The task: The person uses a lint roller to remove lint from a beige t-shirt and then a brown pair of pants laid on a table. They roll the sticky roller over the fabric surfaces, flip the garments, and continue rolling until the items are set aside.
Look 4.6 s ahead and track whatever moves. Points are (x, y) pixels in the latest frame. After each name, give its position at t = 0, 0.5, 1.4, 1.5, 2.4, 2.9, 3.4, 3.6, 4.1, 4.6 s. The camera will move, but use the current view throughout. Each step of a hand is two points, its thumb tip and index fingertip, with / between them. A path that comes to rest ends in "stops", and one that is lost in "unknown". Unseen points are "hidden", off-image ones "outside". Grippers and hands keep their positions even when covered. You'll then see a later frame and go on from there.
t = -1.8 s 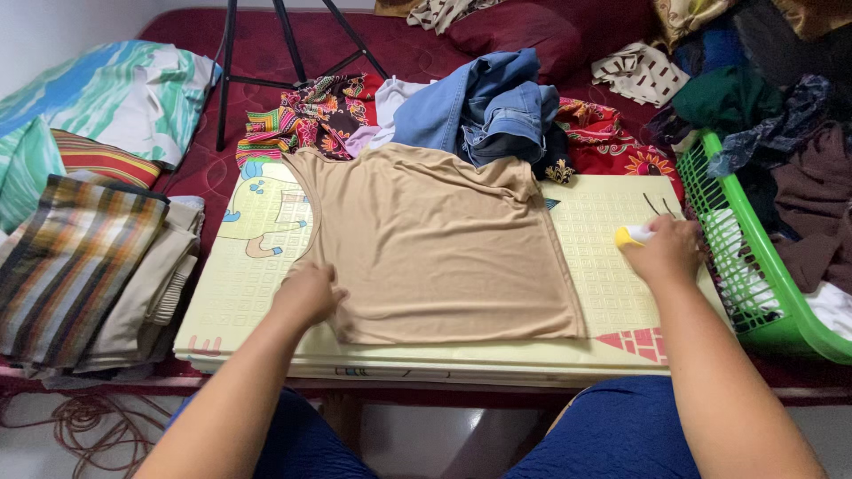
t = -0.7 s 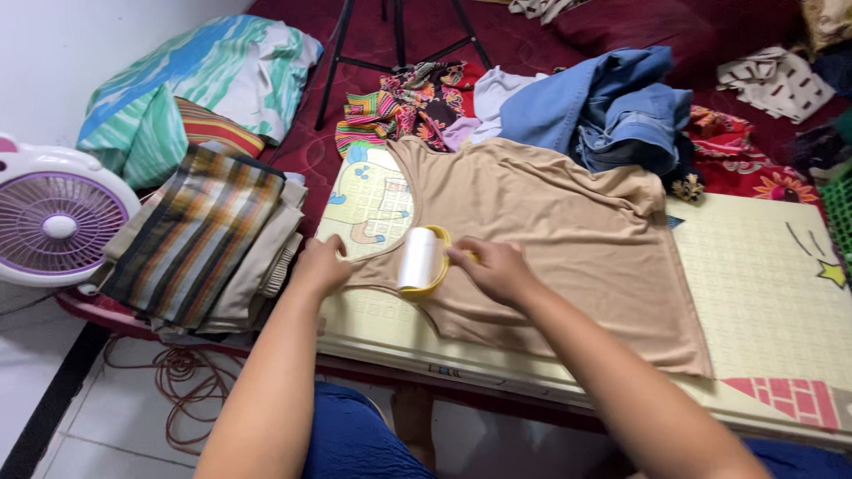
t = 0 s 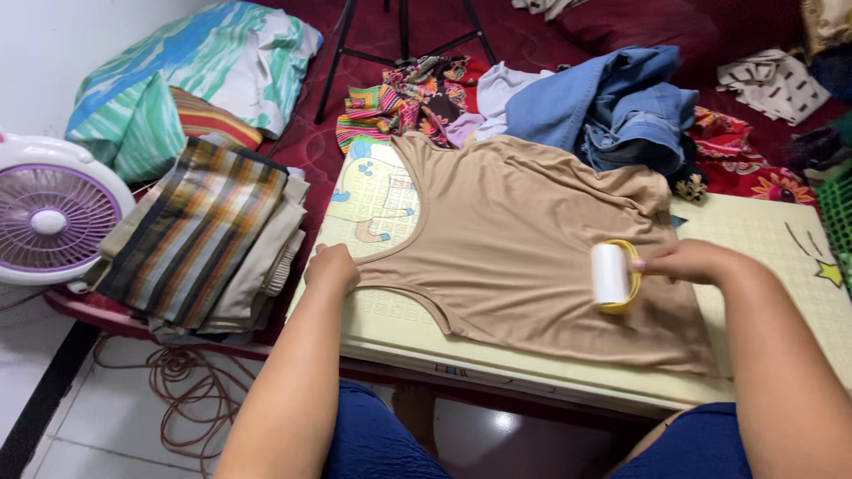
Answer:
beige tank top: (535, 250) (523, 240) (501, 226) (500, 225) (525, 259) (524, 258) (533, 262) (524, 260) (532, 260) (537, 258)
yellow-handled lint roller: (628, 273) (476, 288) (670, 236) (657, 229) (731, 310) (520, 338) (723, 296) (536, 282) (698, 309) (466, 264)
left hand: (348, 271)/(342, 257) (430, 311)/(417, 285) (454, 312)/(441, 302) (448, 315)/(442, 301) (419, 359)/(428, 344) (429, 343)/(427, 291) (424, 341)/(426, 300) (419, 329)/(417, 301) (421, 324)/(418, 294) (417, 316)/(408, 238)
right hand: (628, 267)/(634, 268) (493, 282)/(494, 283) (682, 256)/(673, 250) (661, 247)/(653, 246) (753, 341)/(748, 334) (527, 336)/(536, 352) (733, 295)/(753, 305) (560, 282)/(556, 282) (701, 301)/(704, 311) (476, 256)/(479, 260)

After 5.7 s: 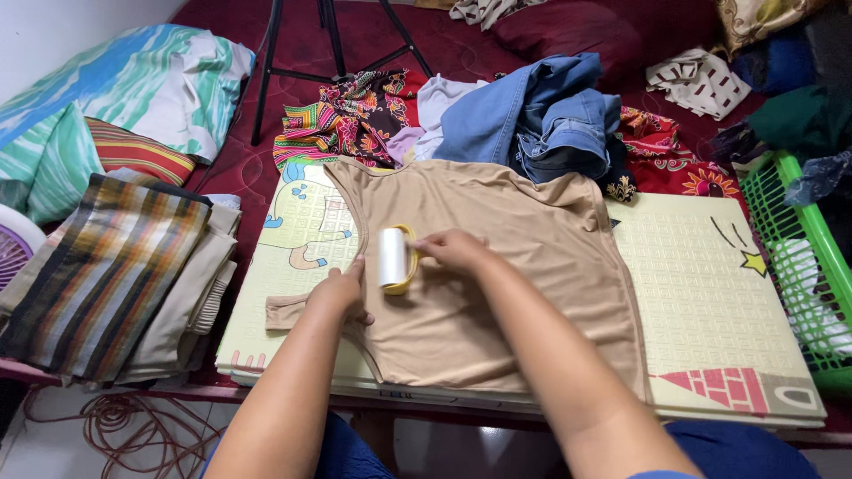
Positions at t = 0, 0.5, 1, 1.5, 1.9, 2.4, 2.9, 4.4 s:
beige tank top: (486, 277) (490, 275) (480, 265) (477, 272) (481, 270) (487, 274) (492, 272) (468, 278)
yellow-handled lint roller: (405, 255) (673, 260) (446, 350) (714, 325) (449, 278) (690, 263) (417, 244) (686, 280)
left hand: (371, 325)/(360, 253) (371, 326)/(360, 256) (390, 338)/(397, 261) (386, 308)/(389, 274) (394, 313)/(371, 247) (385, 314)/(370, 249) (375, 313)/(351, 247) (346, 286)/(332, 268)
right hand: (420, 246)/(425, 246) (682, 249)/(703, 250) (458, 344)/(459, 342) (694, 313)/(711, 315) (459, 273)/(463, 277) (691, 255)/(723, 255) (424, 237)/(431, 242) (600, 316)/(618, 325)

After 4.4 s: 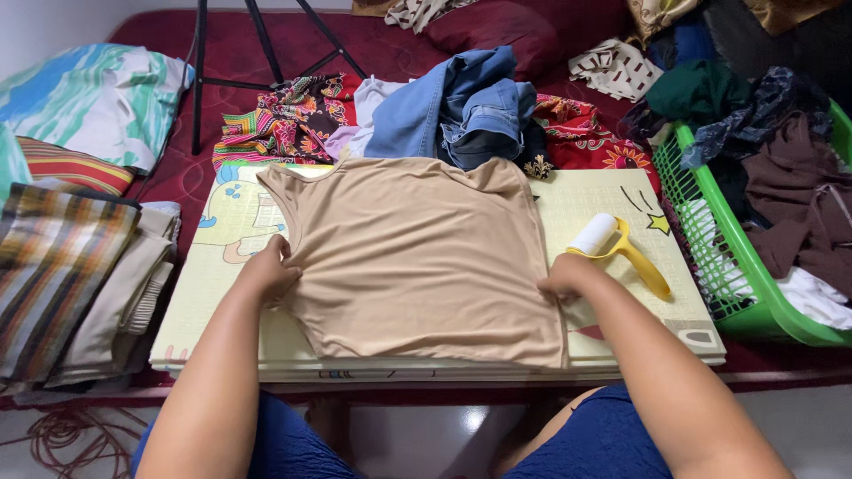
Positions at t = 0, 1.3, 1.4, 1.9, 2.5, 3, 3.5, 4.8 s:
beige tank top: (415, 259) (435, 292) (426, 291) (428, 294) (435, 296) (436, 301) (425, 301) (422, 307)
yellow-handled lint roller: (615, 247) (558, 198) (445, 243) (506, 274) (345, 272) (597, 248) (326, 260) (661, 228)
left hand: (298, 274)/(283, 258) (305, 307)/(296, 268) (306, 307)/(295, 262) (303, 308)/(290, 262) (302, 299)/(285, 237) (288, 279)/(288, 237) (284, 246)/(280, 238) (238, 247)/(227, 250)
right hand: (542, 288)/(559, 295) (571, 185)/(582, 202) (458, 227)/(456, 229) (506, 255)/(516, 261) (342, 252)/(362, 262) (600, 229)/(612, 236) (328, 239)/(348, 250) (675, 217)/(687, 247)

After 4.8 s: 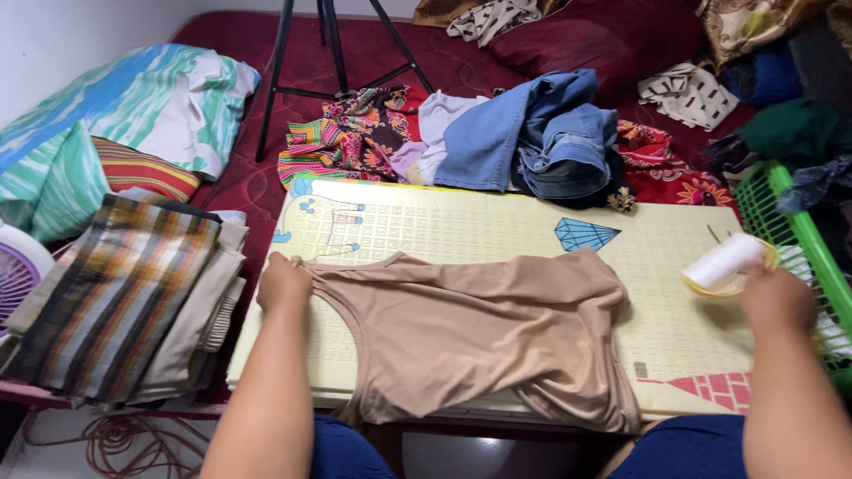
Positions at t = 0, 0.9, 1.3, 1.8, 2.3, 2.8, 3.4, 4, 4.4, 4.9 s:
beige tank top: (479, 333) (495, 333) (499, 333) (494, 329) (477, 324) (497, 327) (537, 359) (544, 208) (498, 226) (494, 229)
yellow-handled lint roller: (740, 266) (686, 271) (381, 289) (638, 283) (517, 342) (701, 326) (747, 336) stops
left hand: (297, 263)/(284, 265) (357, 297)/(346, 287) (352, 299)/(327, 271) (351, 299)/(337, 293) (351, 282)/(334, 269) (373, 293)/(360, 287) (519, 295)/(510, 301) (312, 139)/(295, 139) (329, 286)/(327, 272) (315, 272)/(326, 269)
right hand: (755, 255)/(763, 285) (686, 248)/(700, 261) (385, 269)/(397, 279) (642, 261)/(657, 271) (505, 312)/(519, 329) (701, 294)/(713, 310) (568, 306)/(548, 273) (781, 225)/(794, 218) (642, 307)/(628, 297) (594, 308)/(595, 281)

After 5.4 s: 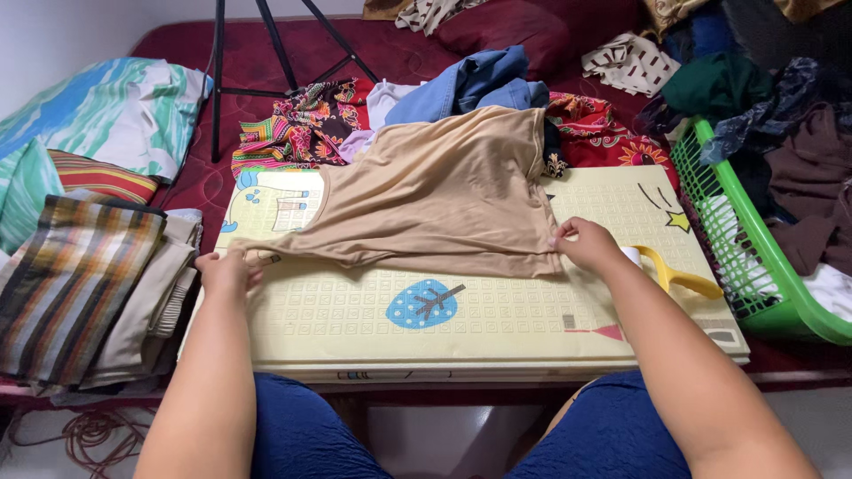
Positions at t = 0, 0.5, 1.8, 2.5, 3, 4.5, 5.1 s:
beige tank top: (433, 200) (432, 198) (428, 216) (436, 238) (441, 241) (404, 239) (385, 250)
yellow-handled lint roller: (658, 273) (658, 273) (658, 273) (658, 273) (650, 275) (350, 243) (605, 246)
left hand: (238, 251)/(225, 255) (360, 264)/(358, 262) (334, 287)/(338, 281) (335, 341)/(344, 331) (276, 283)/(268, 256) (256, 288)/(237, 260) (250, 285)/(229, 259)
right hand: (551, 244)/(560, 237) (556, 259)/(552, 233) (531, 279)/(537, 257) (569, 318)/(580, 306) (639, 252)/(670, 255) (368, 224)/(383, 233) (624, 223)/(642, 238)

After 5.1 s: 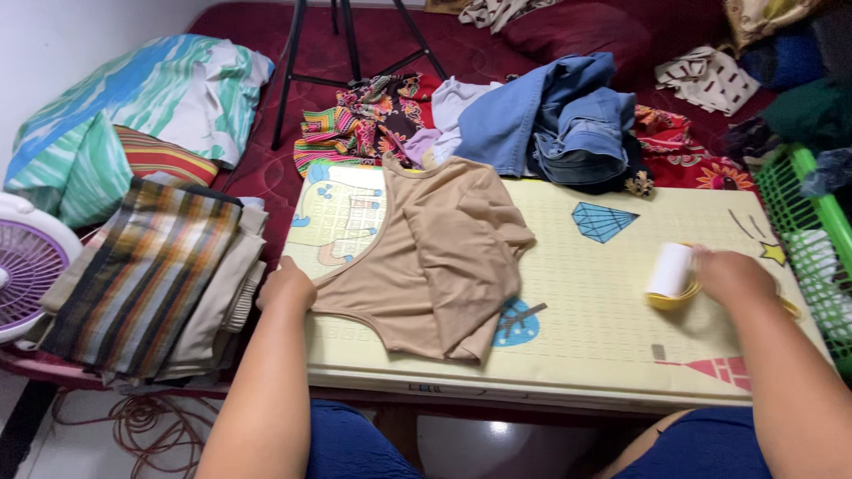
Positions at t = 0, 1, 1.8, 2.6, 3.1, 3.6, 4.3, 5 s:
beige tank top: (439, 259) (444, 267) (446, 242) (498, 329) (584, 119) (490, 254) (484, 282) (492, 280)
yellow-handled lint roller: (684, 275) (739, 312) (739, 312) (739, 312) (739, 312) (739, 312) (718, 290) (506, 293)
left hand: (302, 288)/(281, 259) (392, 354)/(392, 343) (332, 268)/(333, 276) (359, 287)/(332, 254) (266, 62)/(274, 47) (298, 310)/(303, 310) (342, 319)/(340, 302) (361, 351)/(357, 318)
right hand: (695, 250)/(710, 265) (553, 231)/(532, 243) (562, 249)/(553, 247) (733, 219)/(720, 226) outside (660, 333)/(647, 317) (756, 292)/(767, 297) (509, 279)/(513, 277)

